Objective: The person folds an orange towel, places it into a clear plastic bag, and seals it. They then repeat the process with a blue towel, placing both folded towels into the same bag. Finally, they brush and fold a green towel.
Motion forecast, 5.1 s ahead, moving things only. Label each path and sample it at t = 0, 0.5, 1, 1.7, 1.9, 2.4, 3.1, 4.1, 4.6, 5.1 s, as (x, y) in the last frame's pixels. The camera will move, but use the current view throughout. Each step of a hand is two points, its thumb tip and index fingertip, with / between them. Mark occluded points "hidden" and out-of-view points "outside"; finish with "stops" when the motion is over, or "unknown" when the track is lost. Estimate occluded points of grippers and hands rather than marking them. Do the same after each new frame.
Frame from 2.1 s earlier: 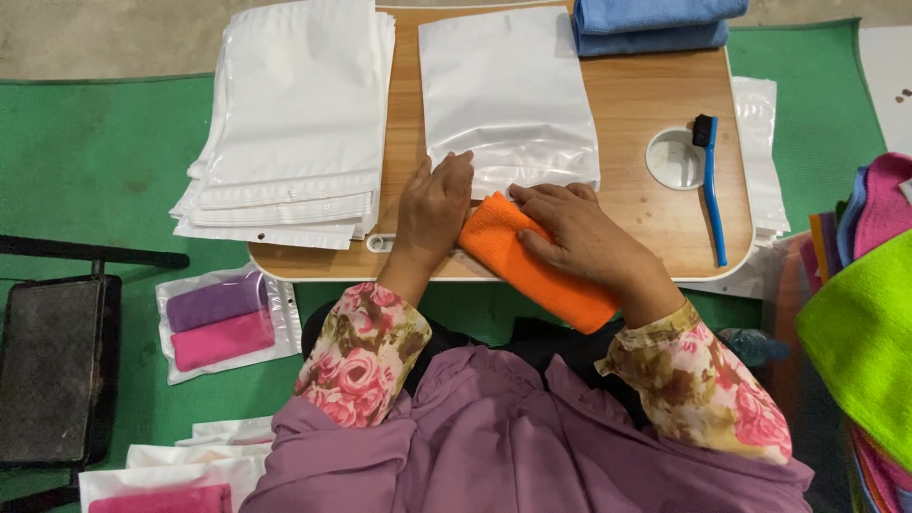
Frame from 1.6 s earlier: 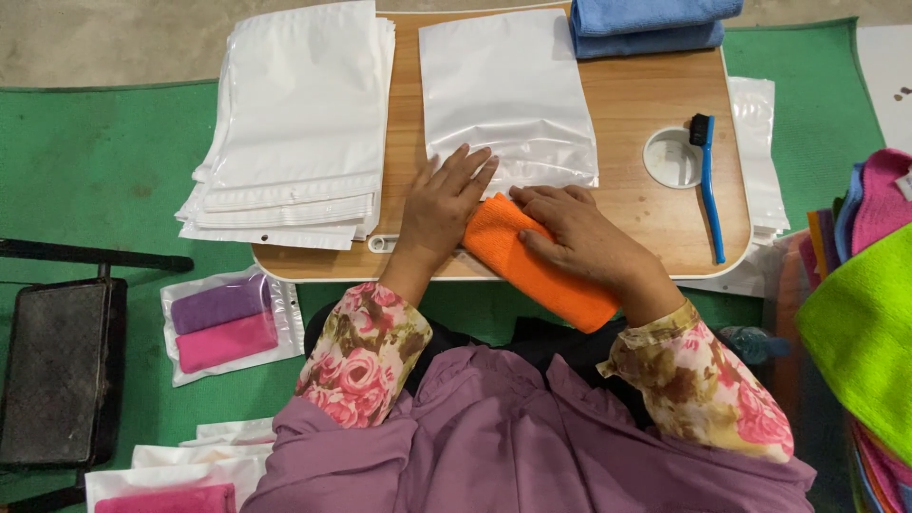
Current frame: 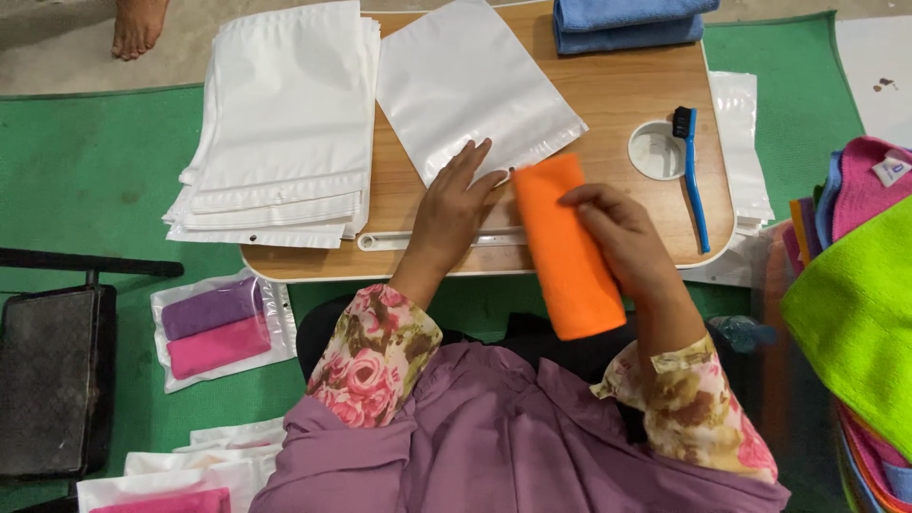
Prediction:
folded orange towel: (567, 248) (602, 172) (528, 183) (603, 190) (607, 190) (611, 191) (610, 191) (607, 192) (607, 191) (560, 212)
left hand: (499, 192)/(501, 174) (580, 275)/(555, 193) (488, 204)/(468, 157) (479, 198)/(474, 176) (479, 191)/(474, 177) (470, 193)/(471, 178) (465, 181)/(471, 178) (459, 187)/(471, 173) (457, 183)/(475, 169) (493, 186)/(491, 175)
right hand: (588, 207)/(569, 193) (633, 182)/(657, 178) (612, 217)/(686, 174) (588, 195)/(604, 167) (593, 192)/(608, 164) (600, 192)/(613, 164) (596, 191)/(613, 165) (596, 192)/(610, 165) (595, 191)/(609, 165) (552, 211)/(551, 177)

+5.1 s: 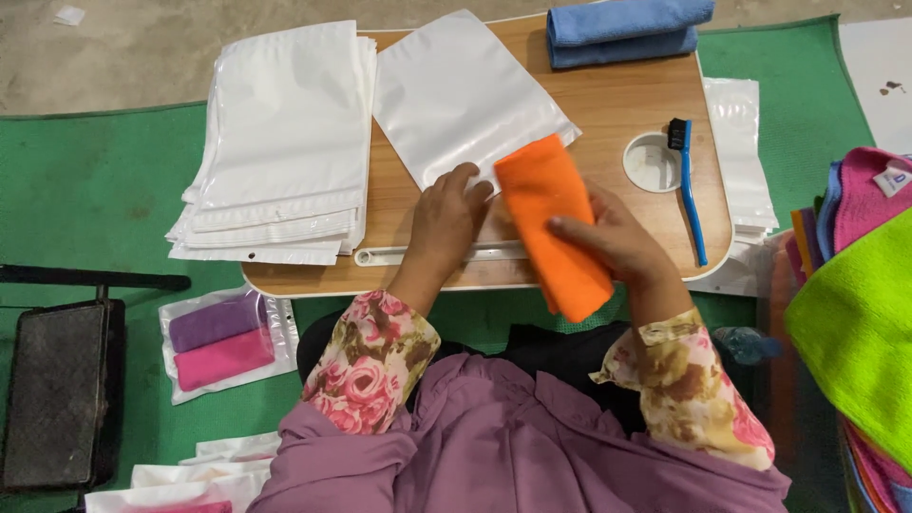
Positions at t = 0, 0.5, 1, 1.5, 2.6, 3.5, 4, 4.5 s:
folded orange towel: (554, 227) (541, 226) (546, 229) (546, 234) (538, 226) (519, 216) (506, 221) (499, 222)
left hand: (489, 200)/(487, 189) (475, 197)/(483, 161) (490, 194)/(494, 162) (492, 203)/(511, 167) (489, 242)/(520, 190) (493, 216)/(517, 180) (494, 202)/(499, 167) (493, 208)/(495, 168)
right hand: (545, 225)/(545, 192) (540, 207)/(545, 165) (539, 217)/(535, 171) (540, 225)/(528, 176) (532, 204)/(525, 165) (503, 192)/(507, 182) (496, 195)/(483, 162) (483, 193)/(484, 168)

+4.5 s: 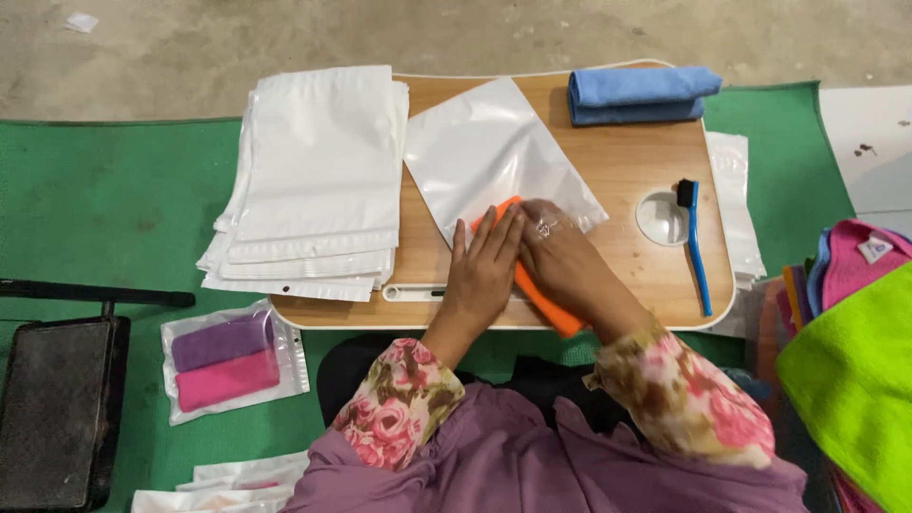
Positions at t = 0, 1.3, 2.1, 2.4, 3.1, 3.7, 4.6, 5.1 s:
folded orange towel: (524, 266) (500, 229) (482, 209) (488, 198) (459, 170) (451, 162) (473, 160) (473, 160)
clear and white plastic zip bag: (499, 167) (494, 170) (494, 169) (500, 173) (495, 175) (495, 173) (517, 177) (510, 173)
left hand: (518, 253)/(524, 217) (519, 249)/(527, 220) (521, 252)/(530, 220) (528, 259)/(539, 228) (525, 257)/(538, 228) (528, 258)/(538, 225) (523, 261)/(536, 241) (540, 267)/(534, 241)
right hand: (512, 240)/(511, 215) (548, 303)/(525, 282) (537, 273)/(520, 257) (541, 274)/(536, 270) (501, 249)/(487, 218) (485, 246)/(478, 190) (566, 289)/(571, 264) (592, 120)/(590, 103)

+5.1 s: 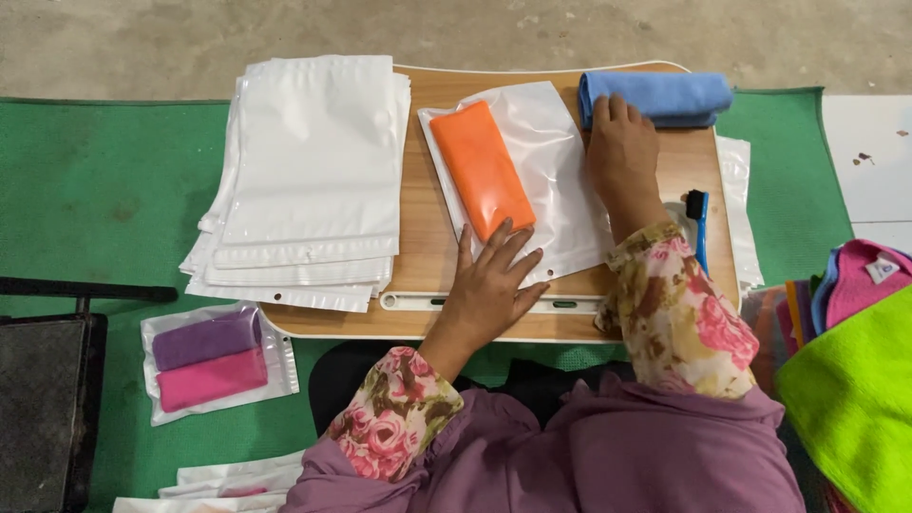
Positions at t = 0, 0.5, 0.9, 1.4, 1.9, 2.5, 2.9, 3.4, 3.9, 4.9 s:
folded blue towel: (654, 100) (658, 104) (573, 218) (565, 222) (528, 242) (539, 240) (533, 237) (564, 289) (632, 276) (635, 286)
left hand: (547, 284)/(540, 257) (557, 296)/(542, 247) (513, 279)/(475, 207) (512, 265)/(474, 201) (451, 250)/(411, 209) (475, 250)/(414, 202) (466, 233)/(458, 217) (529, 270)/(535, 247) (506, 293)/(510, 257) (513, 261)/(529, 258)
right hand: (602, 127)/(601, 110) (623, 124)/(623, 114) (545, 260)/(536, 248) (523, 278)/(509, 260) (573, 249)/(656, 208) (587, 253)/(632, 218) (563, 275)/(600, 230) (552, 301)/(556, 246) (622, 272)/(636, 247) (625, 279)/(639, 252)

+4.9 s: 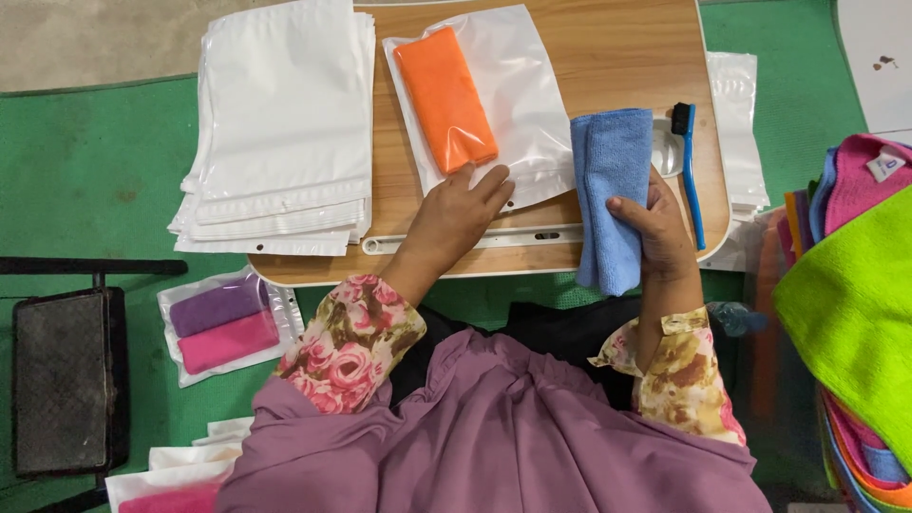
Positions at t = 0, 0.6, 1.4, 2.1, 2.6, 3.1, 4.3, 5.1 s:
clear and white plastic zip bag: (482, 114) (494, 107) (502, 107) (503, 119) (504, 121) (500, 120) (497, 113) (498, 112)
folded blue towel: (613, 200) (567, 262) (571, 241) (562, 222) (557, 214) (564, 207) (553, 180) (548, 170)
left hand: (491, 191)/(506, 185) (496, 188)/(507, 177) (502, 177)/(526, 157) (499, 195)/(540, 180) (499, 198)/(547, 183) (513, 204)/(546, 187) (519, 209)/(546, 185) (537, 196)/(542, 195)
right hand: (605, 197)/(619, 167) (560, 268)/(550, 218) (561, 238)/(563, 196) (560, 206)/(599, 181) (558, 205)/(611, 175) (576, 208)/(607, 179) (533, 247)/(526, 212) (557, 251)/(560, 213)

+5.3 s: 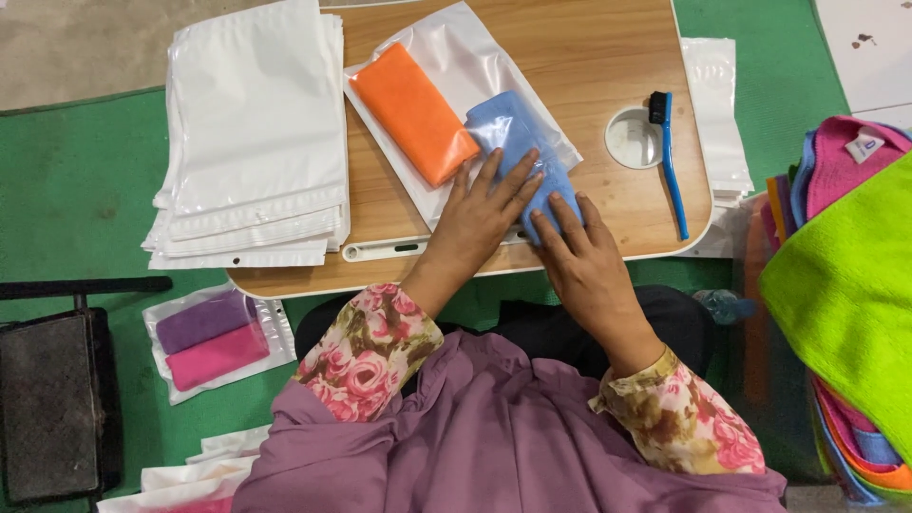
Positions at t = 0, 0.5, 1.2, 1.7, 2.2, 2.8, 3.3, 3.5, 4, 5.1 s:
clear and white plastic zip bag: (462, 114) (461, 119) (460, 116) (455, 112) (456, 129) (441, 126) (443, 126) stops
folded blue towel: (522, 165) (509, 151) (475, 103) (462, 87) (473, 94) stops
left hand: (515, 197)/(545, 171) (509, 204)/(541, 175) (511, 207)/(542, 181) (504, 209)/(536, 183) (487, 238)/(498, 195) (495, 233)/(493, 194) (494, 239)/(488, 195) (495, 242)/(490, 193) (495, 241)/(494, 201) (488, 237)/(488, 201)
right hand: (538, 243)/(531, 211) (539, 237)/(535, 209) (503, 196)/(498, 156) (483, 190)/(481, 125) (517, 227)/(513, 207) (494, 206)/(500, 159) (531, 185)/(538, 157) (527, 193)/(539, 157) (515, 193)/(529, 162) (531, 187)/(552, 166)

